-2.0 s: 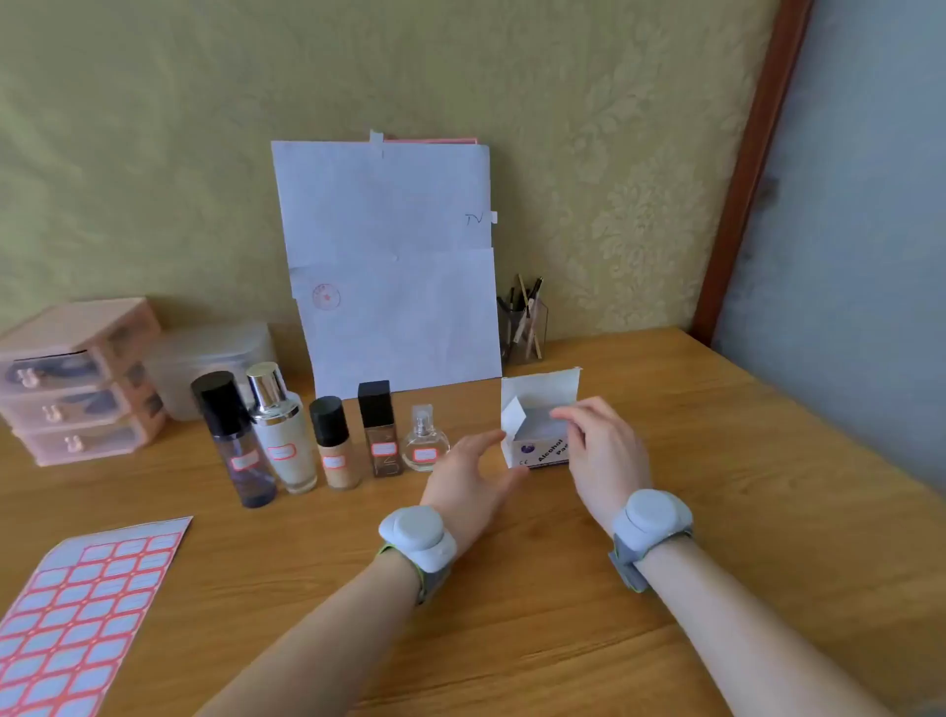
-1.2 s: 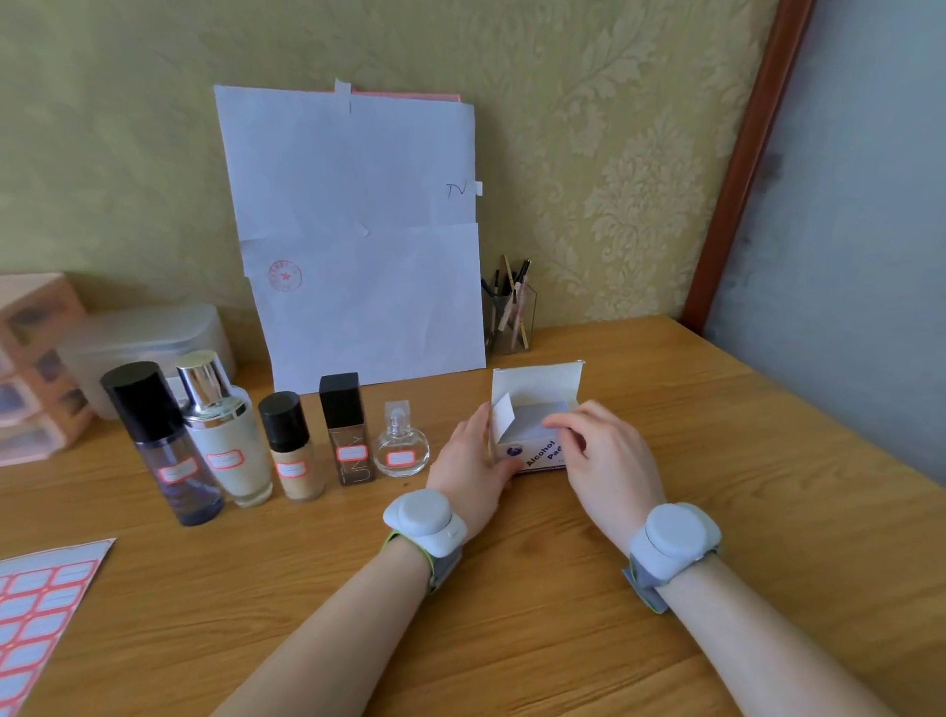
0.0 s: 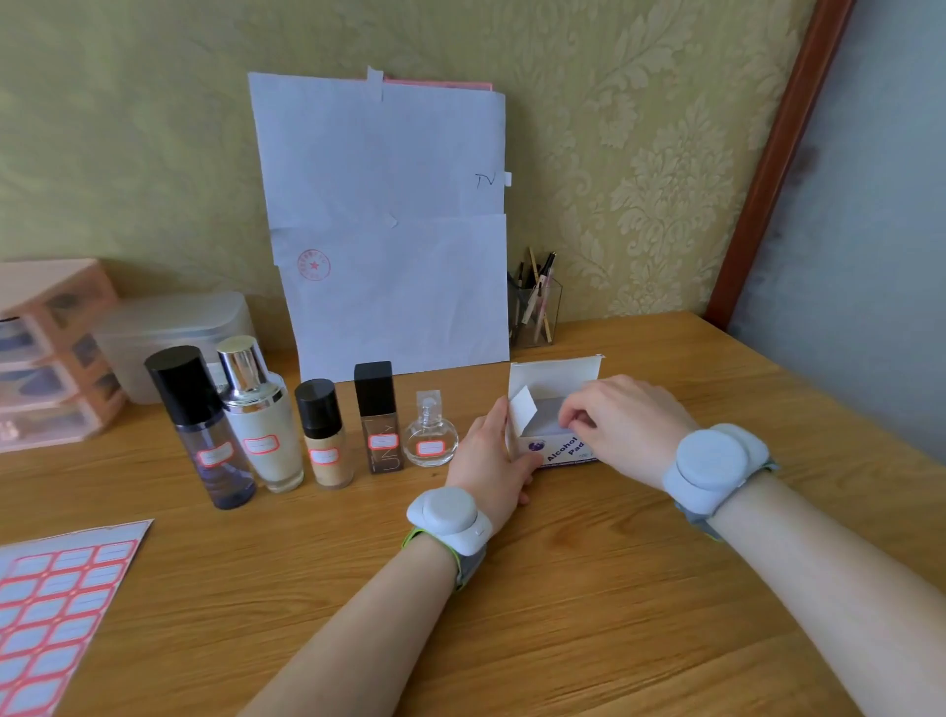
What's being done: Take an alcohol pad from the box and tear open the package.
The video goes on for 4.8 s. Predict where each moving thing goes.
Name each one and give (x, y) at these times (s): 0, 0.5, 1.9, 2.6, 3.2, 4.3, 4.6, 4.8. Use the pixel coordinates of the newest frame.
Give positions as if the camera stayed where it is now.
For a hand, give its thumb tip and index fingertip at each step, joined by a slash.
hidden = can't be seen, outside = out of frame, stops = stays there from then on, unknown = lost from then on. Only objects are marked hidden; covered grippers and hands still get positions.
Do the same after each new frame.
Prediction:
blue and white alcohol pad packet: hidden hidden (560, 393) (393, 533) (377, 555) (368, 560) (378, 561) (371, 538)
left hand: (532, 447)/(520, 401) (533, 449)/(521, 399) (539, 445)/(506, 388) (374, 501)/(384, 484) (373, 533)/(374, 527) (381, 550)/(374, 544) (380, 539)/(369, 547) (373, 533)/(363, 529)
right hand: (572, 407)/(555, 419) (554, 431)/(556, 423) (580, 373)/(564, 380) (393, 504)/(388, 509) (384, 518)/(379, 527) (380, 531)/(384, 553) (383, 519)/(383, 551) (380, 515)/(374, 541)

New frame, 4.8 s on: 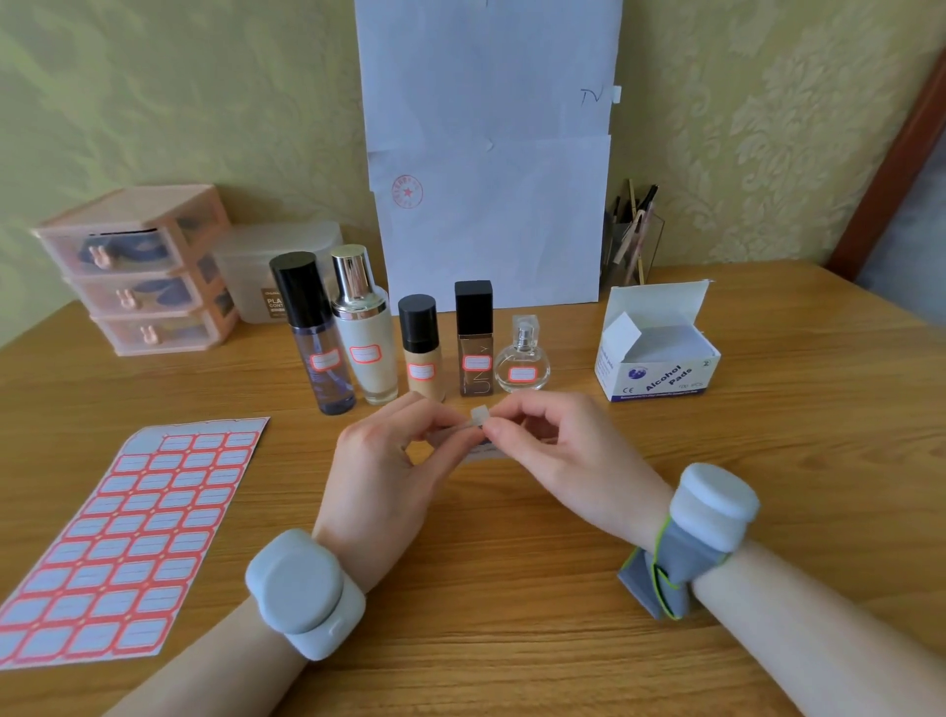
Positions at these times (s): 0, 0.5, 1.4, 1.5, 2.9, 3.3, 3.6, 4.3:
narrow strip of packet wrapper: hidden (491, 431) (493, 426) (503, 418) (497, 408) stops
left hand: (478, 437)/(467, 434) (480, 447)/(476, 447) (484, 436)/(476, 441) (485, 435)/(474, 442) (471, 446)/(481, 445) (472, 449)/(479, 445) (472, 453)/(483, 447) (475, 451)/(487, 446)
right hand: (486, 421)/(479, 445) (487, 429)/(494, 459) (489, 418)/(489, 445) (506, 406)/(503, 431) (485, 435)/(474, 432) (485, 433)/(477, 427) (483, 435)/(474, 436) (495, 432)/(490, 432)

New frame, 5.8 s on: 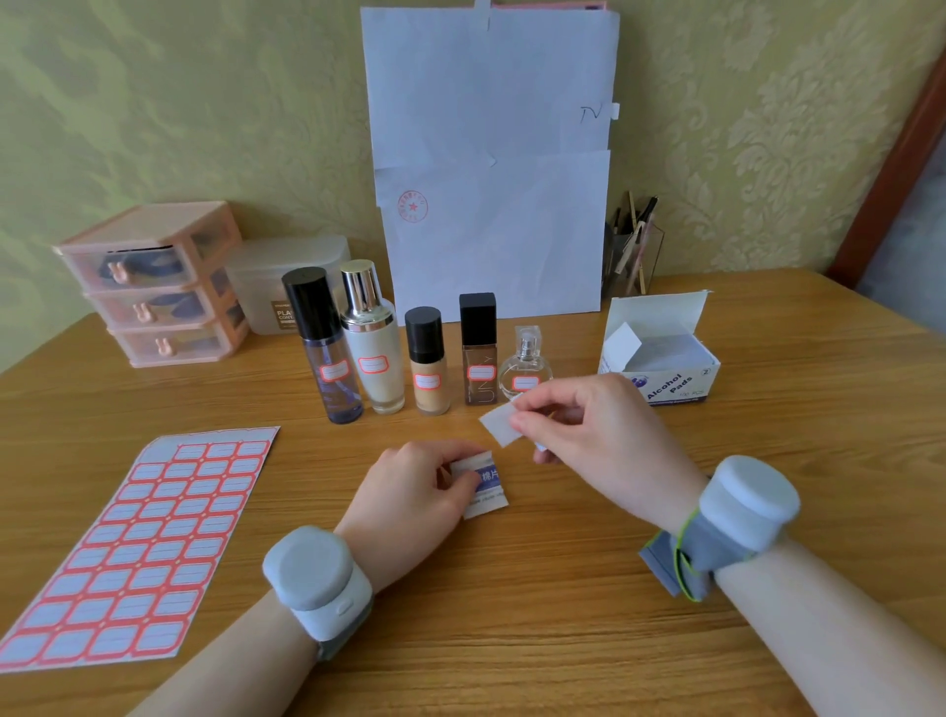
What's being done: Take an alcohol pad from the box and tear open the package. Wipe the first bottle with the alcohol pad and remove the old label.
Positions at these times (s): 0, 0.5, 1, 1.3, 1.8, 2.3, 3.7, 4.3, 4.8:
blue and white alcohol pad packet: (480, 483) (498, 508) stops
narrow strip of packet wrapper: (540, 446) (516, 483) (490, 483) (499, 490) (499, 490) (499, 490) (499, 490) hidden hidden
white square alcohol pad: (503, 424) (487, 460) (542, 446) (550, 490) (560, 486) (562, 492) (562, 492) (562, 492) hidden
purple bottle with black cap: (325, 346) (325, 346) (325, 346) (325, 346) (325, 346) (325, 346) (337, 317) (486, 381) (477, 396)
red-bordered white label: (334, 371) (334, 371) (334, 371) (334, 371) (334, 371) (334, 371) (358, 349) (491, 404) (482, 415)
left hand: (474, 463)/(493, 438) (475, 438)/(493, 428) (472, 457)/(490, 453) (474, 466)/(483, 465) (503, 504)/(512, 500) (471, 447)/(479, 447) (397, 378)/(380, 363) (510, 435)/(491, 401) (507, 453)/(490, 410)
right hand: (512, 415)/(507, 417) (496, 446)/(491, 458) (550, 434)/(536, 440) (551, 472)/(536, 470) (558, 471)/(556, 461) (537, 447)/(545, 454) (473, 390)/(470, 414) (483, 393)/(477, 354) (477, 413)/(492, 348)

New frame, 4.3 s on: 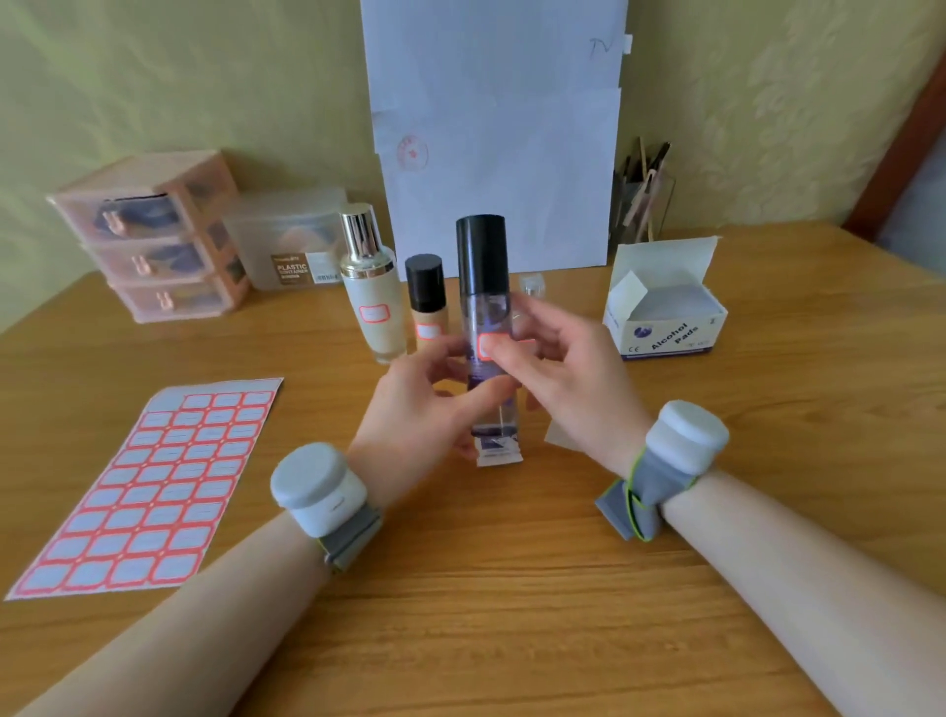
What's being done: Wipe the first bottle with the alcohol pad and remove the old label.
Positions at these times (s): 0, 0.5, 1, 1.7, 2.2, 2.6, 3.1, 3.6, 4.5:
purple bottle with black cap: (488, 325) (478, 339) (483, 343) (479, 342) (481, 346) (481, 346) (481, 341) (477, 341) (462, 340)
red-bordered white label: (492, 347) (484, 358) (496, 363) (497, 362) (496, 364) (495, 368) (495, 363) (493, 361) (481, 358)
left hand: (512, 378)/(493, 346) (509, 395)/(492, 354) (512, 423)/(479, 351) (519, 420)/(481, 354) (510, 420)/(485, 356) (518, 423)/(477, 353) (513, 417)/(486, 352) (516, 419)/(482, 356) (511, 412)/(467, 354)
right hand: (484, 335)/(478, 297) (479, 354)/(493, 290) (481, 373)/(502, 358) (482, 366)/(502, 347) (473, 377)/(496, 347) (480, 368)/(503, 350) (496, 353)/(506, 342) (509, 343)/(503, 340) (478, 365)/(486, 366)

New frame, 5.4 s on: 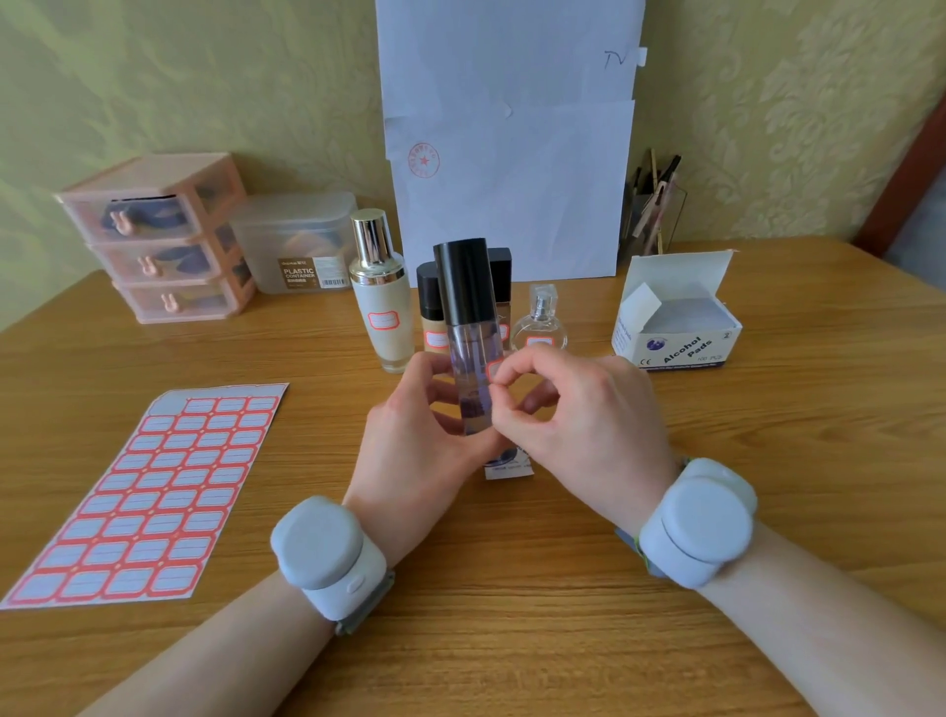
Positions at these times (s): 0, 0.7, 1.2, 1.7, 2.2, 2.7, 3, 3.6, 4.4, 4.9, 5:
white square alcohol pad: hidden hidden hidden hidden (578, 448) (578, 448) (578, 448) (578, 448) (564, 399) (552, 349) (544, 349)
purple bottle with black cap: (475, 350) (479, 350) (478, 347) (474, 347) (451, 339) (446, 333) (449, 337) (466, 345) (478, 348) (490, 349) (494, 348)
red-bordered white label: (495, 370) (499, 365) (500, 361) (507, 354) (525, 346) (522, 382) (521, 402) (518, 439) (518, 439) hidden hidden
left hand: (523, 421)/(482, 368) (525, 424)/(488, 366) (514, 424)/(492, 366) (510, 416)/(498, 364) (479, 400)/(478, 359) (481, 395)/(474, 353) (486, 397)/(482, 355) (501, 404)/(492, 359) (504, 411)/(503, 369) (520, 418)/(512, 368) (528, 424)/(510, 361)
right hand: (491, 385)/(496, 378) (494, 368)/(502, 356) (510, 353)/(515, 364) (524, 346)/(525, 357) (531, 346)/(535, 359) (503, 436)/(497, 445) (503, 431)/(503, 452) (564, 393)/(561, 399) (550, 397)/(558, 405) (558, 339)/(542, 337) (547, 342)/(536, 338)

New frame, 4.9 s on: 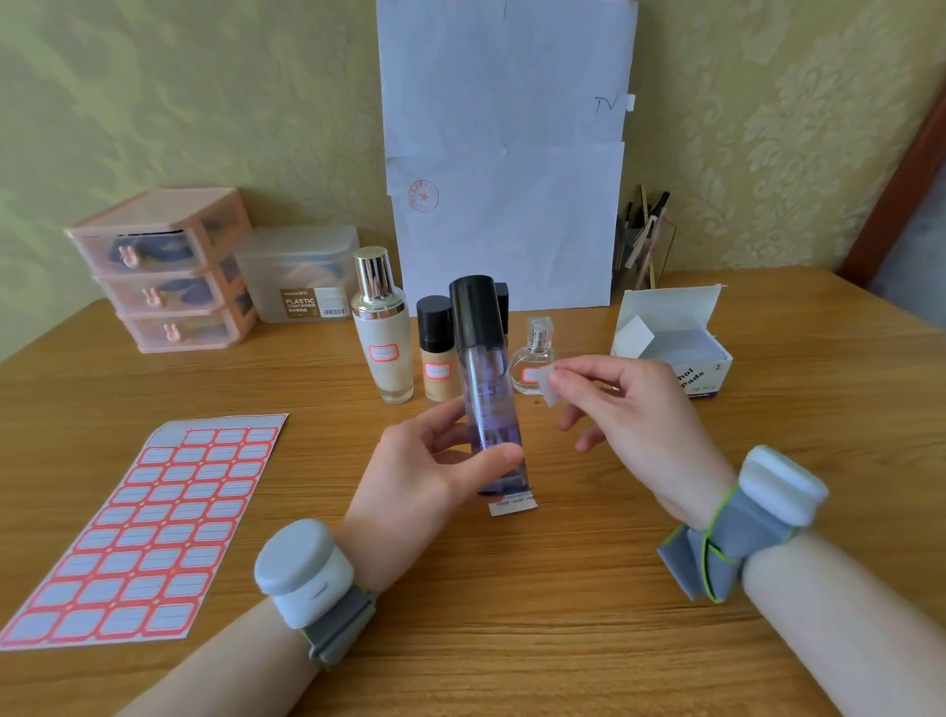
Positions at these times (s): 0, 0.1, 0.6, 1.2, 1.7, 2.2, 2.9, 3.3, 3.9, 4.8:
white square alcohol pad: (548, 384) (541, 385) (499, 422) (512, 392) (522, 384) (512, 429) (533, 390) (525, 392) (509, 401) (506, 417)
purple bottle with black cap: (488, 384) (492, 384) (499, 386) (513, 397) (517, 398) (496, 384) (519, 395) (517, 393) (521, 394) (516, 387)
left hand: (518, 452)/(509, 403) (525, 458)/(507, 396) (533, 466)/(518, 398) (550, 486)/(529, 410) (551, 488)/(533, 414) (528, 461)/(521, 399) (553, 483)/(539, 414) (554, 468)/(540, 414) (553, 490)/(539, 429) (547, 477)/(532, 410)
right hand: (553, 374)/(539, 371) (544, 377)/(532, 373) (500, 419)/(523, 405) (517, 391)/(500, 377) (525, 379)/(507, 405) (508, 423)/(492, 359) (533, 381)/(509, 407) (524, 384)/(498, 397) (518, 392)/(496, 388) (510, 402)/(491, 365)

